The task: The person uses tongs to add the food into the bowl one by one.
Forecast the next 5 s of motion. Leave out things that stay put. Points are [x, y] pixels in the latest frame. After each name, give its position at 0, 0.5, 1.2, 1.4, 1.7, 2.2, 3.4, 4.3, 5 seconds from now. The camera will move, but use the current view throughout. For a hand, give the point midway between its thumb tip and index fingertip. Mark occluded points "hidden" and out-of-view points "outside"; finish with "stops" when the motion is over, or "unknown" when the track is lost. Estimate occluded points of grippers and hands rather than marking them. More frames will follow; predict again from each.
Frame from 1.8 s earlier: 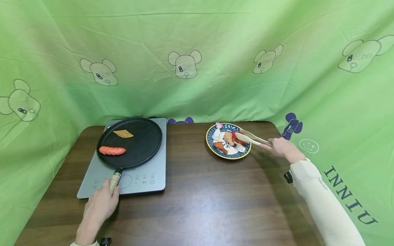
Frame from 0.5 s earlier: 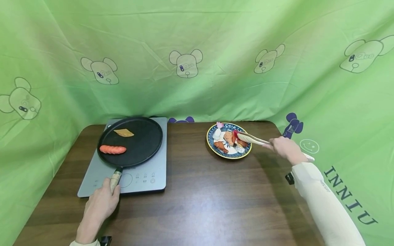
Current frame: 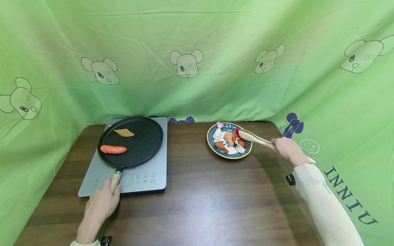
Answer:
cream kitchen tongs: [262, 141] [258, 140] [250, 139] [247, 139] [242, 139] [231, 137] [195, 133] [169, 135] [162, 136]
dark red meat piece: [238, 133] [234, 131] [227, 130] [223, 129] [218, 128] [205, 127] [169, 125] [142, 126] [137, 128]
right hand: [274, 147] [272, 147] [265, 148] [262, 147] [257, 147] [244, 145] [211, 142] [185, 142] [178, 142]

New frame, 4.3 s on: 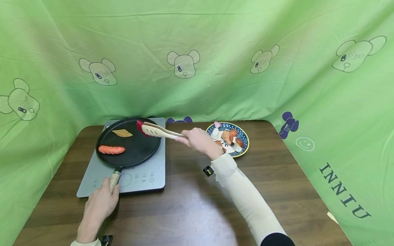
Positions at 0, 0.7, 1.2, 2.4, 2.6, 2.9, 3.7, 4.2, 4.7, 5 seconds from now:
cream kitchen tongs: [167, 134] [161, 135] [159, 133] [158, 129] [158, 129] [156, 128] [152, 129] [150, 130] stops
dark red meat piece: [140, 126] [136, 128] [136, 126] [136, 122] [136, 122] [134, 121] [131, 121] [129, 122] [131, 123] [133, 124]
right hand: [184, 141] [176, 141] [173, 139] [170, 135] [170, 134] [166, 134] [161, 134] [159, 135] stops

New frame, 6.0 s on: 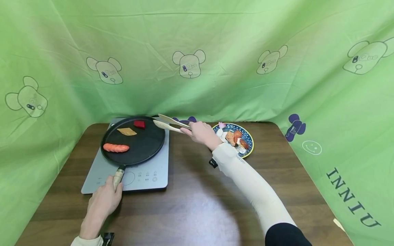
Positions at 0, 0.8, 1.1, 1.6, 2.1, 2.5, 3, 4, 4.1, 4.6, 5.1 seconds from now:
cream kitchen tongs: [177, 126] [205, 130] [213, 134] [228, 141] [238, 147] [238, 150] [238, 150] [241, 150] [241, 150] [242, 147] [237, 145]
brown chicken drumstick: [222, 146] [222, 146] [222, 146] [222, 146] [222, 146] [222, 146] [222, 146] [225, 141] [225, 140] [226, 137] [221, 134]
right hand: [190, 131] [216, 133] [227, 140] [242, 146] [251, 152] [252, 156] [251, 160] [253, 160] [254, 159] [255, 157] [251, 156]

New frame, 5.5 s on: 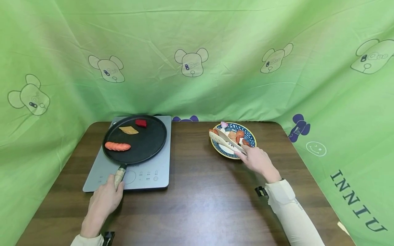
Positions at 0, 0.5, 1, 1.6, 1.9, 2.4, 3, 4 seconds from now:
cream kitchen tongs: [231, 144] [222, 143] [206, 141] [190, 142] [181, 142] [172, 141] [163, 142] [154, 141]
brown chicken drumstick: [215, 133] [205, 132] [188, 131] [171, 132] [162, 134] [154, 135] [145, 136] [136, 136]
right hand: [244, 155] [233, 151] [219, 151] [204, 151] [197, 151] [188, 151] [180, 150] [170, 148]

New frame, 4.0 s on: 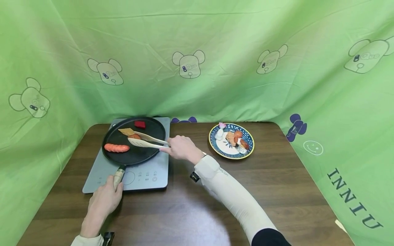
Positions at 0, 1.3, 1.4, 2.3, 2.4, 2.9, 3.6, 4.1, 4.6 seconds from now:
cream kitchen tongs: [152, 142] [142, 140] [142, 140] [140, 138] [140, 138] [137, 139] [137, 139] [135, 137] [142, 136]
brown chicken drumstick: [135, 137] [126, 136] [126, 135] [124, 134] [125, 134] [122, 135] [122, 135] [121, 141] [121, 141]
right hand: [168, 149] [158, 146] [157, 146] [154, 144] [154, 144] [151, 145] [150, 146] [149, 145] [156, 142]

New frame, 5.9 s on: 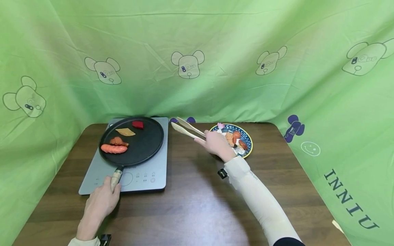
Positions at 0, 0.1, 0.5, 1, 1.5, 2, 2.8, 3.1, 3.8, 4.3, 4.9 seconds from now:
cream kitchen tongs: [192, 132] [196, 132] [210, 133] [222, 135] [225, 137] [228, 141] [227, 144] [228, 144] stops
white shrimp with pink tail: [220, 128] [220, 128] [220, 128] [220, 128] [220, 128] [219, 133] [213, 133] [213, 133] [213, 134] [213, 133] [212, 131]
right hand: [204, 140] [208, 141] [223, 143] [234, 144] [238, 146] [241, 148] [238, 151] [240, 147] [243, 155] stops

